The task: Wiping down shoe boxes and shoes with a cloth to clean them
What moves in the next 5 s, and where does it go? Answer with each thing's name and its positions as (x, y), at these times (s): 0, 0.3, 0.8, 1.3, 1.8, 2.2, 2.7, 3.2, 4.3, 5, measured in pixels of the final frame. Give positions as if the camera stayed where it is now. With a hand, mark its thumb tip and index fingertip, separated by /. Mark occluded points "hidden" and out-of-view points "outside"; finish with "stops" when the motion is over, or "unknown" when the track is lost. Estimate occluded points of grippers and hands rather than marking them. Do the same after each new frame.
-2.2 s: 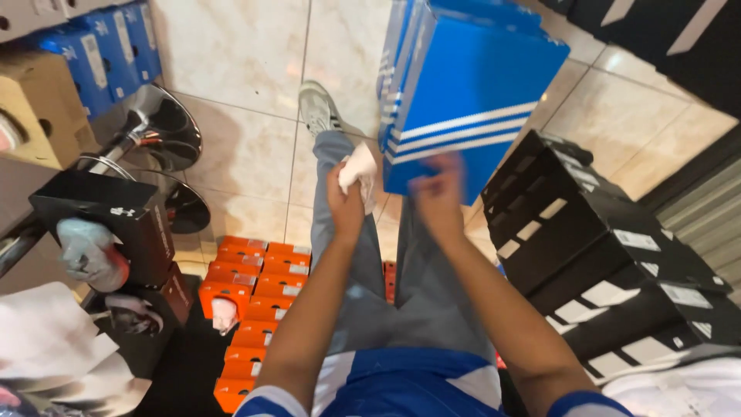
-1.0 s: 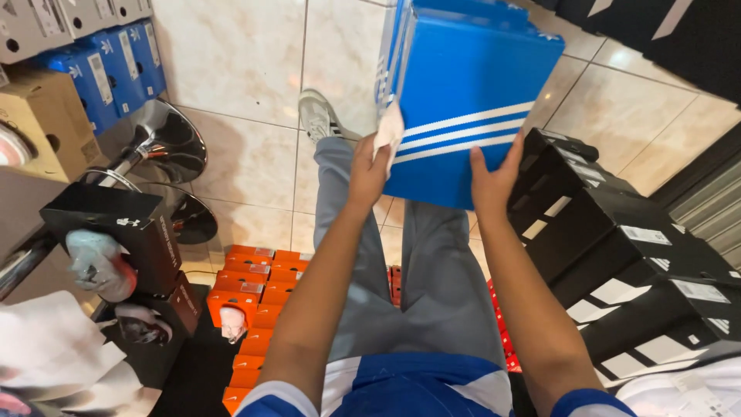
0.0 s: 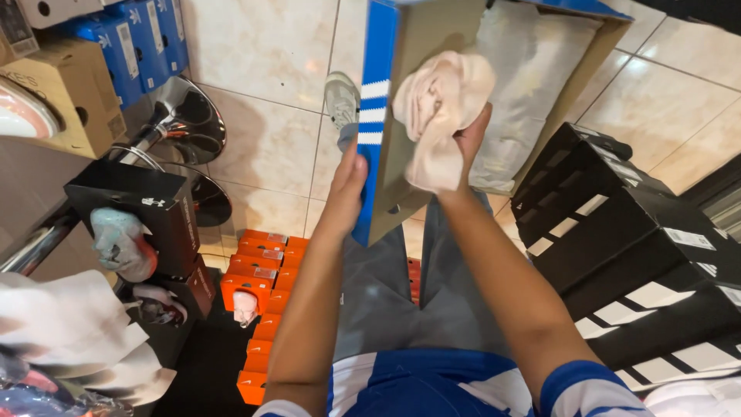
pale pink cloth: (440, 110) (378, 140) (388, 126) (400, 172) (387, 175) (454, 41) (566, 239) (554, 191) outside outside
blue Adidas shoe box: (480, 104) (466, 100) (479, 96) (481, 105) (485, 101) (488, 102) (550, 114) (517, 95) outside outside
left hand: (361, 159)/(362, 125) (347, 138)/(347, 108) (348, 137)/(348, 110) (347, 143)/(349, 111) (346, 131)/(352, 100) (366, 146)/(366, 114) (494, 122)/(470, 58) (507, 107)/(464, 60) outside outside
right hand: (423, 132)/(446, 101) (384, 132)/(392, 98) (382, 114)/(410, 73) (400, 172)/(424, 135) (392, 181)/(394, 157) (448, 61)/(475, 18) (547, 197)/(545, 204) (537, 148)/(543, 119) outside outside

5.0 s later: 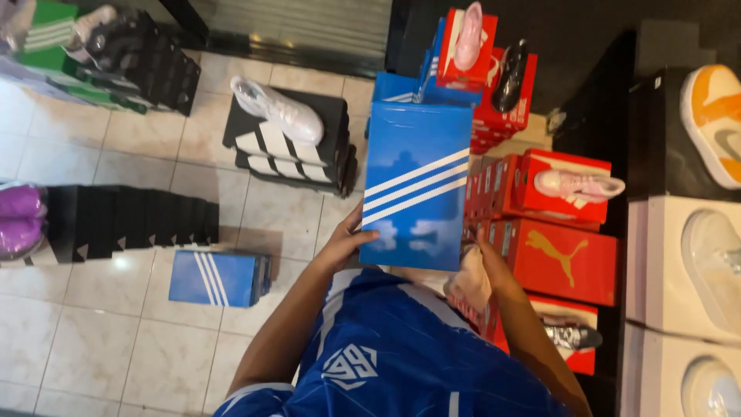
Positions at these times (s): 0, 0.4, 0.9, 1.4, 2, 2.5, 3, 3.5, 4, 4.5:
pale pink cloth: (468, 281) (437, 207) (421, 131) (398, 117) (391, 143) (397, 150) (419, 109) (397, 114) (327, 211) (246, 270)
blue Adidas shoe box: (417, 185) (401, 87) (402, 45) (394, 70) (391, 109) (390, 121) (397, 80) stops
left hand: (380, 232)/(365, 198) (363, 125)/(356, 105) (369, 64)/(362, 61) (373, 84)/(364, 80) (376, 111)/(374, 102) (379, 122)/(363, 111) (414, 84)/(417, 82) (393, 113)/(383, 102) (310, 222)/(301, 214) (256, 309)/(255, 306)
right hand: (477, 232)/(465, 233) (456, 159)/(438, 161) (423, 95)/(416, 101) (408, 95)/(401, 109) (402, 128)/(403, 142) (406, 137)/(405, 140) (438, 102)/(434, 105) (414, 110)/(418, 91) (321, 207)/(321, 192) (242, 273)/(237, 258)

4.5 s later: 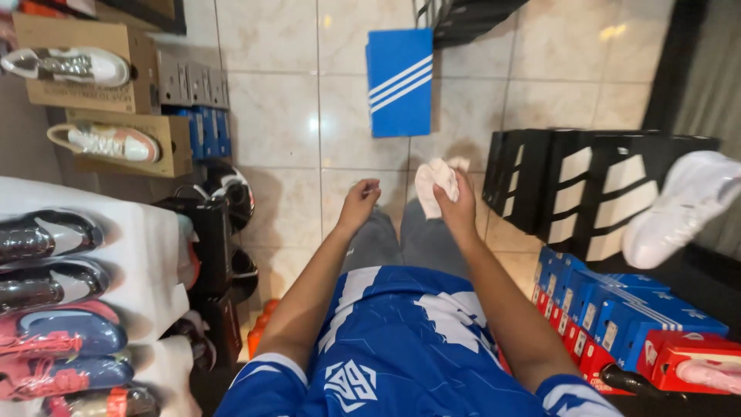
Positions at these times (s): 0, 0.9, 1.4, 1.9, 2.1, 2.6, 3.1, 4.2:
pale pink cloth: (434, 185) (383, 84) (358, 30) (357, 121) (357, 77) (369, 22) (385, 36) (425, 27)
left hand: (379, 190)/(379, 182) (370, 135)/(372, 150) (362, 121)/(368, 135) (365, 125)/(370, 134) (366, 125)/(374, 137) (369, 114)/(349, 123) (373, 77)/(363, 80) (374, 79)/(364, 82)
right hand: (432, 185)/(447, 168) (373, 107)/(369, 87) (358, 30)/(354, 20) (357, 135)/(365, 130) (356, 98)/(367, 90) (365, 14)/(366, 18) (383, 30)/(387, 37) (426, 16)/(418, 29)

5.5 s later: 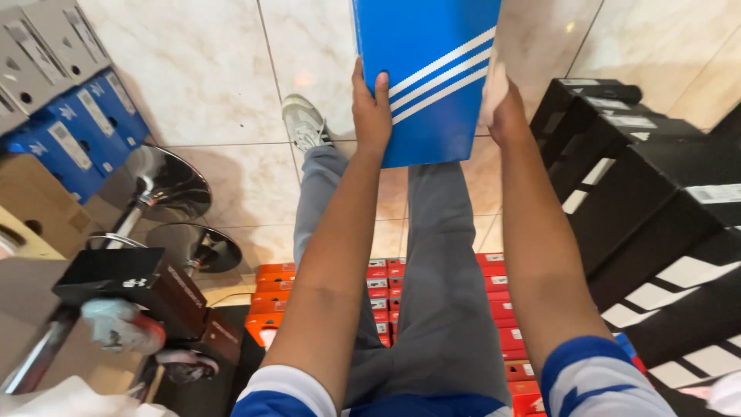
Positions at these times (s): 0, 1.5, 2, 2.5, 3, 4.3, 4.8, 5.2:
pale pink cloth: (494, 88) (265, 41) (318, 118) (326, 107) (511, 148) (429, 407) outside outside
blue Adidas shoe box: (428, 75) (331, 63) (342, 74) (345, 58) (411, 40) (377, 348) outside outside
left hand: (379, 76)/(356, 59) (217, 112)/(237, 95) (219, 110)/(239, 94) (249, 115)/(260, 94) (382, 42)/(323, 18) outside/(273, 348) outside outside
right hand: (502, 56)/(489, 44) (270, 90)/(258, 55) (303, 160)/(296, 135) (338, 127)/(327, 97) (513, 126)/(505, 107) (445, 407)/(433, 345) outside outside

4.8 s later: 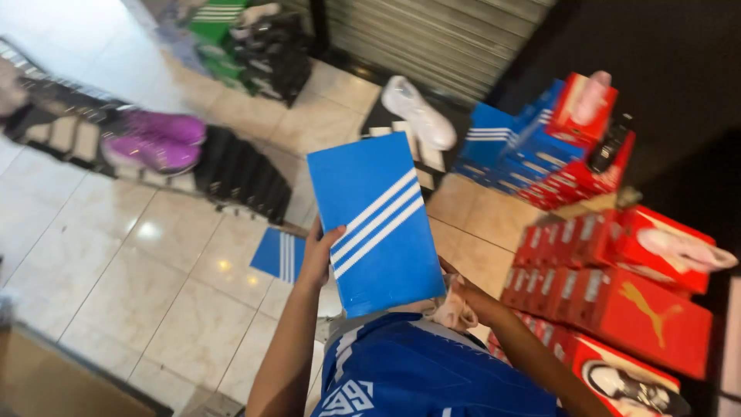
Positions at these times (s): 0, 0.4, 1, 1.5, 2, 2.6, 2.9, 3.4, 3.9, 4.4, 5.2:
pale pink cloth: (453, 309) (526, 320) (547, 209) (521, 147) (485, 167) (469, 169) (472, 169) (507, 175) (508, 151) (453, 207) (318, 258)
blue Adidas shoe box: (376, 222) (498, 195) (575, 110) (534, 75) (505, 108) (491, 124) (489, 130) (522, 107) stops
left hand: (346, 225)/(323, 209) (474, 189)/(440, 172) (541, 111)/(516, 104) (506, 82)/(491, 86) (480, 117)/(472, 115) (471, 127)/(464, 122) (466, 131)/(457, 126) (497, 142)/(500, 142) (497, 142)/(496, 137) (447, 212)/(441, 203) (294, 308)/(297, 310)
right hand: (452, 273)/(442, 256) (516, 311)/(511, 286) (564, 184)/(556, 197) (525, 126)/(519, 144) (492, 156)/(491, 167) (482, 161)/(473, 171) (483, 161)/(476, 168) (521, 163)/(521, 171) (522, 142)/(525, 133) (455, 197)/(450, 187) (303, 246)/(313, 237)

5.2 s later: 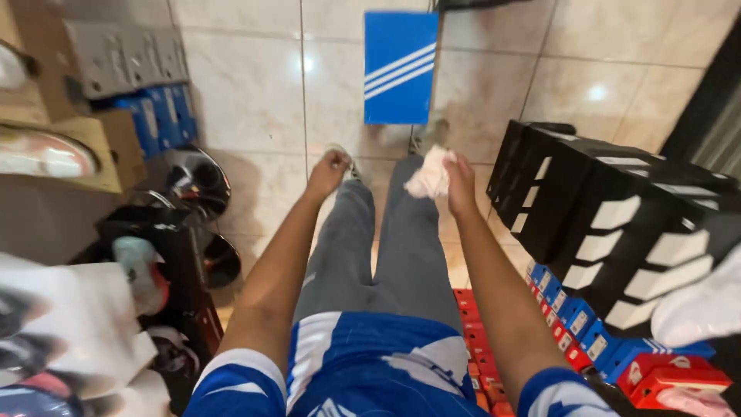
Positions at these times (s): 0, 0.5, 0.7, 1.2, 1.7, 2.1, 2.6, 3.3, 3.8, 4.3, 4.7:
pale pink cloth: (430, 174) (429, 102) (424, 101) (443, 218) (485, 415) outside outside outside outside outside outside
blue Adidas shoe box: (399, 67) (413, 79) (410, 80) (422, 164) (536, 369) outside outside outside outside outside outside
left hand: (348, 157)/(345, 154) (388, 87)/(365, 86) (386, 86)/(365, 83) (376, 192)/(368, 135) (509, 407)/(537, 342) outside outside outside outside outside outside
right hand: (442, 151)/(455, 147) (430, 93)/(435, 89) (426, 92)/(427, 95) (452, 205)/(460, 202) outside/(503, 408) outside outside outside outside outside outside

